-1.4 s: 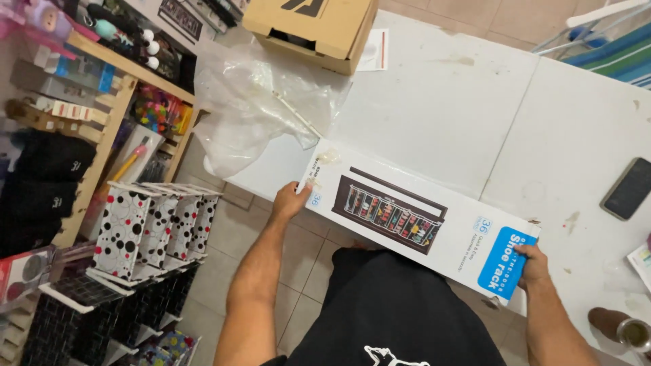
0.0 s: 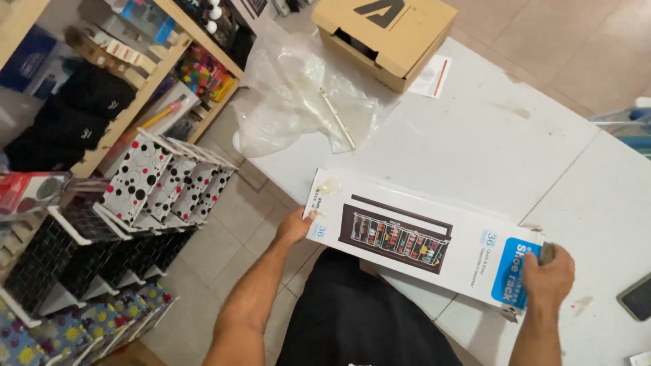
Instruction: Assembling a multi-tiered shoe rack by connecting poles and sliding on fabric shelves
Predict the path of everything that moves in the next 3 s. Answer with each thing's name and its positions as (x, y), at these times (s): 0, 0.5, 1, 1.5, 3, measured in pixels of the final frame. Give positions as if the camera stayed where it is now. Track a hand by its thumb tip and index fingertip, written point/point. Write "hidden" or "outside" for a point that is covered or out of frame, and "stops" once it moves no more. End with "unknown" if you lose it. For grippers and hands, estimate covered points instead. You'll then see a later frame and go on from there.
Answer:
white and blue shoe rack box: (422, 244) (415, 230) stops
white plastic bar with holes: (338, 119) (334, 112) (371, 126) (411, 144) (411, 144)
translucent plastic bag: (287, 79) (270, 67) (259, 55) (270, 90) (223, 331)
left hand: (311, 208)/(311, 208) (263, 103)/(253, 97) (245, 80)/(248, 81) (275, 121)/(280, 119) (209, 346)/(192, 315)
right hand: (526, 253)/(546, 242) (348, 138)/(348, 129) (369, 139)/(377, 134) (304, 139)/(319, 106) (245, 281)/(251, 245)

